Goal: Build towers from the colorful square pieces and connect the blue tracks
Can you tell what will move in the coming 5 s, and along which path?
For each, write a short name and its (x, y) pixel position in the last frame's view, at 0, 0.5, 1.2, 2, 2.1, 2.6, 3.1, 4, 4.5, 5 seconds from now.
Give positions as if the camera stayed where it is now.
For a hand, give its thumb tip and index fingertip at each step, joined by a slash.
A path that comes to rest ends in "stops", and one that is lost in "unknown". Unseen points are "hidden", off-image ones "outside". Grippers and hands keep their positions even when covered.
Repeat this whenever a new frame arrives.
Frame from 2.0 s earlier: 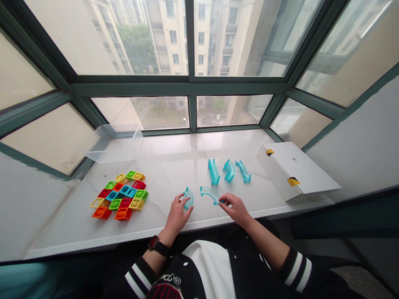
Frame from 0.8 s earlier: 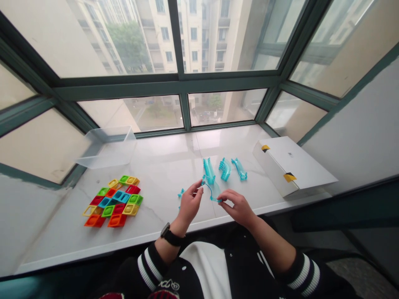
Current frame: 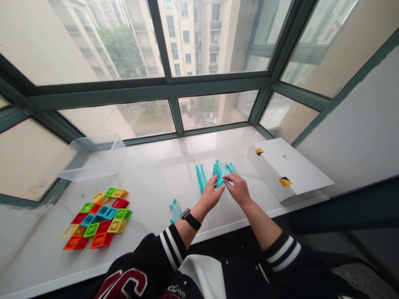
curved translucent blue track: (177, 210) (177, 210) (177, 210) (177, 210) (177, 210) (177, 210) (177, 210) (179, 211) (197, 196) (221, 176)
left hand: (224, 185)/(220, 174) (225, 187)/(218, 174) (225, 188)/(218, 175) (196, 205)/(196, 197) (182, 209)/(182, 202) (172, 223)/(174, 219) (171, 222)/(174, 221) (175, 221)/(177, 219) (194, 206)/(196, 205) (221, 193)/(222, 180)
right hand: (225, 180)/(222, 179) (225, 179)/(222, 178) (224, 181)/(221, 179) (227, 200)/(224, 192) (225, 207)/(222, 201) (224, 207)/(220, 204) (221, 210)/(217, 208) (207, 217)/(202, 210) (204, 211)/(200, 207) (228, 187)/(225, 184)

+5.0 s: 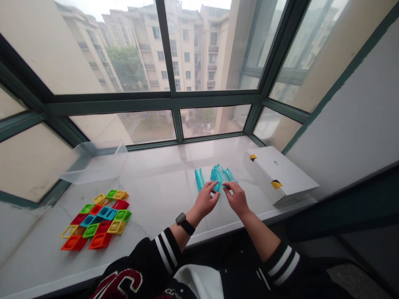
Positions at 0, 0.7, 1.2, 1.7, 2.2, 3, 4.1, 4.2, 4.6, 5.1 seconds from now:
cluster of colorful square blocks: (99, 218) (99, 218) (99, 218) (99, 218) (99, 218) (99, 218) (99, 218) (99, 218) (99, 220) (115, 216)
yellow square block: (116, 228) (116, 228) (116, 228) (116, 228) (116, 228) (116, 228) (116, 228) (116, 228) (117, 228) (132, 224)
green square block: (122, 216) (122, 216) (122, 216) (122, 216) (122, 216) (122, 216) (122, 216) (122, 216) (123, 217) (137, 214)
orange square block: (100, 242) (100, 242) (100, 242) (100, 242) (100, 242) (100, 242) (100, 242) (100, 242) (108, 241) (117, 240)
left hand: (219, 193)/(220, 181) (217, 186)/(216, 175) (216, 185)/(215, 174) (217, 186)/(215, 175) (217, 187)/(215, 176) (217, 187)/(215, 175) (176, 182)/(175, 175) (157, 188)/(158, 181) (105, 216)/(95, 211) (123, 212)/(111, 210)
right hand: (225, 188)/(222, 185) (222, 180)/(218, 179) (221, 181)/(217, 179) (221, 182)/(218, 180) (222, 182)/(218, 179) (222, 182)/(218, 179) (224, 202)/(220, 198) (222, 208)/(218, 208) stops

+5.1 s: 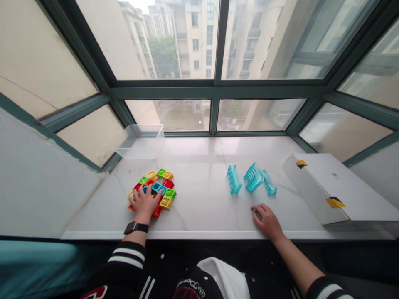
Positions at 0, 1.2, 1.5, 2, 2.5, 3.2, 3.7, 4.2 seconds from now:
cluster of colorful square blocks: (153, 192) (198, 203) (198, 204) (197, 203) stops
yellow square block: (166, 203) (215, 212) (215, 213) (216, 213) (216, 212) (230, 206) (229, 207) (231, 213)
green square block: (170, 194) (215, 202) stops
orange square block: (154, 213) (207, 225) stops
left hand: (160, 190)/(150, 186) (198, 205)/(191, 193) (198, 205)/(191, 193) (201, 202)/(193, 188) (210, 207)/(215, 203) (224, 213)/(224, 198) (229, 211)/(229, 198) (233, 215)/(229, 203)
right hand: (254, 213)/(250, 209) (254, 211)/(251, 208) (254, 212)/(251, 208) (248, 211)/(244, 206) (221, 216)/(218, 215) (235, 210)/(235, 208) (233, 216)/(235, 200) (233, 216)/(232, 202)

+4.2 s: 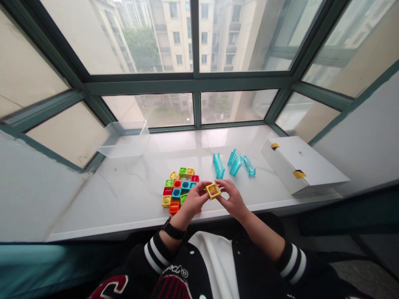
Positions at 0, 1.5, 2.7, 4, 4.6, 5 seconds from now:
yellow square block: (213, 191) (222, 183) stops
green square block: (202, 187) (202, 187) (202, 187) (210, 186) (211, 190) (226, 194)
left hand: (215, 192)/(212, 185) (197, 191)/(196, 182) (197, 191)/(197, 182) (210, 194)/(210, 182) (209, 197)/(210, 187) (217, 203)/(216, 186)
right hand: (215, 193)/(214, 182) (225, 187)/(224, 180) (229, 189)/(228, 179) (215, 186)/(212, 185) (210, 199)/(212, 183) (223, 200)/(226, 189)

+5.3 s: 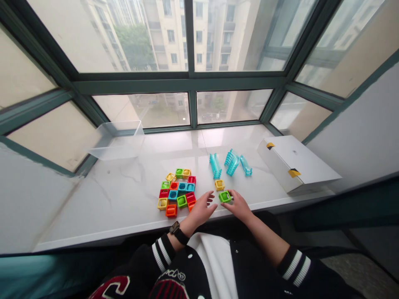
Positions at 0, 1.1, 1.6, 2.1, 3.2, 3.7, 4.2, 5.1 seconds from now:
orange square block: (192, 208) (192, 208) (192, 208) (192, 208) (194, 208) (194, 208) (197, 208) (203, 199)
left hand: (216, 205)/(215, 192) (222, 211)/(221, 199) (223, 211)/(220, 199) (197, 191)/(196, 181) (175, 211)/(175, 199) (187, 205)/(193, 197) (189, 206)/(193, 198) (201, 206)/(200, 192)
right hand: (223, 203)/(225, 192) (221, 205)/(224, 196) (221, 205)/(224, 196) (221, 205)/(225, 192) (197, 213)/(193, 211) (199, 211)/(194, 211) (199, 216)/(200, 210) (208, 204)/(206, 188)

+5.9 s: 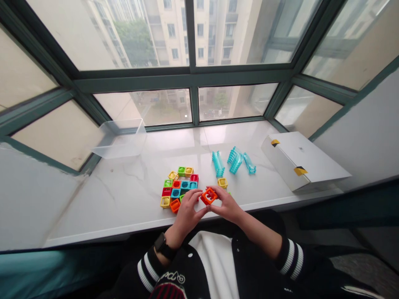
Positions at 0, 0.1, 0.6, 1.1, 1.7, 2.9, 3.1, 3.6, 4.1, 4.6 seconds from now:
orange square block: (209, 196) (216, 193) (243, 180) (239, 181) stops
red square block: (194, 197) (194, 197) (194, 197) (194, 197) (194, 197) (194, 196) (194, 197) (196, 199) (216, 187) (207, 195)
left hand: (208, 206)/(205, 194) (207, 207)/(204, 193) (192, 200)/(192, 190) (193, 201)/(193, 191) (190, 200)/(190, 191) (182, 204)/(185, 197) (182, 204)/(185, 197) (184, 203)/(186, 197) (196, 198)/(196, 185) (208, 202)/(205, 187)
right hand: (208, 206)/(207, 188) (215, 200)/(215, 183) (240, 183)/(246, 176) (236, 184)/(241, 177) (236, 184)/(241, 176) (195, 200)/(191, 194) (195, 200)/(193, 195) (198, 203)/(195, 196) (217, 196)/(222, 185) (211, 203)/(211, 188)

